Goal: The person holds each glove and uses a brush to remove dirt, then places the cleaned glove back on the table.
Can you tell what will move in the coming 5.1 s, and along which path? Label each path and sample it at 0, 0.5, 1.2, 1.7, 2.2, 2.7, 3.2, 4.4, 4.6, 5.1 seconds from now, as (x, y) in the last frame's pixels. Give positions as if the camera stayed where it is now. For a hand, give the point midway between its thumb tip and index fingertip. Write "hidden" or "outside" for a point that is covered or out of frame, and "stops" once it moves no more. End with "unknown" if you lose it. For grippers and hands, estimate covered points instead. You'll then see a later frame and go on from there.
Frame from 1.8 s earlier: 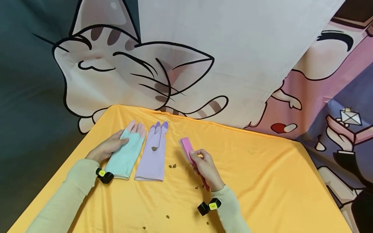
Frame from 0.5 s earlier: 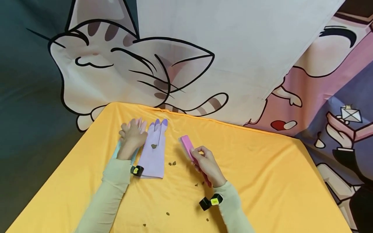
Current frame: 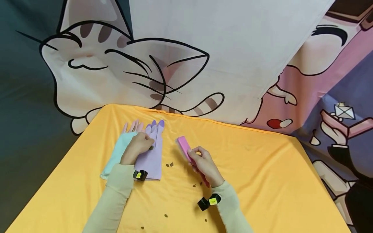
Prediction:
pink scrub brush: (188, 153) (188, 153) (187, 154) (192, 152) (198, 147) (205, 141) (201, 143) (202, 143) (202, 143) (197, 144)
lavender rubber glove: (152, 153) (154, 153) (156, 154) (160, 154) (174, 153) (180, 149) (183, 148) (181, 147) (183, 150) (176, 150)
left hand: (149, 144) (146, 142) (155, 148) (163, 144) (178, 144) (182, 140) (182, 143) (182, 134) (185, 135) (178, 131)
right hand: (188, 153) (188, 154) (188, 154) (193, 153) (199, 148) (208, 145) (203, 146) (204, 146) (205, 145) (199, 147)

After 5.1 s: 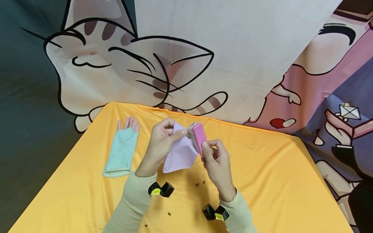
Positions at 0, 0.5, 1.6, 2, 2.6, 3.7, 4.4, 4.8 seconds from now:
pink scrub brush: (201, 144) (207, 142) (209, 142) (206, 142) (205, 142) (203, 143) (208, 141) (202, 142)
lavender rubber glove: (181, 149) (180, 145) (185, 145) (191, 154) (184, 147) (184, 147) (189, 151) (185, 149)
left hand: (183, 130) (178, 127) (185, 132) (196, 139) (182, 129) (186, 132) stops
right hand: (203, 146) (210, 145) (212, 144) (209, 144) (208, 144) (205, 145) (211, 143) (204, 145)

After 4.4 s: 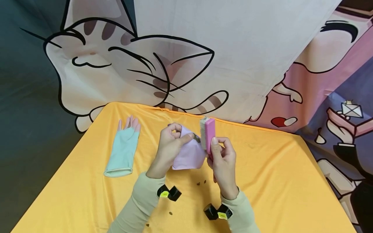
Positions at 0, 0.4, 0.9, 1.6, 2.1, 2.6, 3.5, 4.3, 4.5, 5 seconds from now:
pink scrub brush: (209, 140) (203, 142) (206, 141) (200, 144) (206, 142) (201, 144) (204, 142) (211, 140) (207, 142) (203, 143)
lavender rubber glove: (189, 150) (186, 148) (185, 147) (182, 145) (191, 147) (189, 146) (192, 146) (198, 147) (196, 146) (188, 143)
left hand: (189, 135) (188, 134) (185, 133) (181, 129) (192, 132) (183, 130) (193, 132) (197, 127) (195, 126) (186, 121)
right hand: (212, 143) (205, 144) (208, 144) (202, 146) (209, 144) (205, 148) (207, 145) (214, 144) (210, 145) (207, 147)

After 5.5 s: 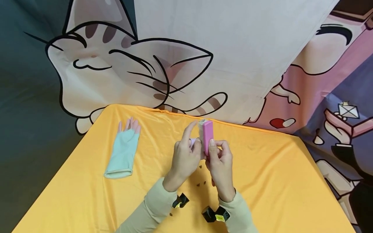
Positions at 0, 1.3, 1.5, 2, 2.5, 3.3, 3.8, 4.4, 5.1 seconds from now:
lavender rubber glove: (195, 145) (192, 148) (185, 144) (183, 144) (182, 142) (190, 149) (193, 153) (192, 140) (192, 143)
left hand: (197, 131) (190, 127) (180, 121) (177, 120) (177, 121) (189, 127) (195, 130) (187, 125) (188, 127)

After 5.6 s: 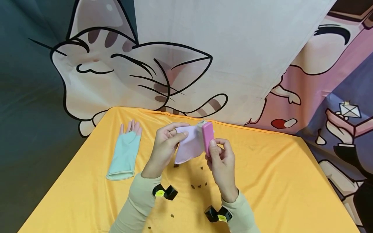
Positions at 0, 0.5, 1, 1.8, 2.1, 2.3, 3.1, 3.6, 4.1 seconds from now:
pink scrub brush: (208, 142) (217, 140) (219, 144) (209, 148) (212, 147) (213, 146) (227, 144) (231, 145) (232, 145)
lavender rubber glove: (190, 142) (192, 147) (193, 140) (197, 170) (201, 169) (201, 168) (201, 160) stops
left hand: (187, 130) (186, 126) (186, 127) (202, 145) (203, 146) (204, 146) (201, 164) (195, 162) (204, 153)
right hand: (211, 144) (214, 144) (207, 147) (196, 152) (196, 153) (197, 152) (208, 147) (211, 148) (211, 146)

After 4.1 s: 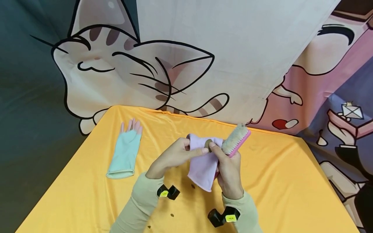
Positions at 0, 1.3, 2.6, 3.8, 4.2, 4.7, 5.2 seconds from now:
pink scrub brush: (234, 144) (232, 144) (209, 144) (213, 142) (211, 143) stops
lavender rubber glove: (204, 160) (202, 155) (188, 148) (189, 149) (194, 152) (191, 154) (190, 153)
left hand: (206, 152) (205, 144) (192, 130) (194, 134) (201, 137) (197, 139) (194, 138)

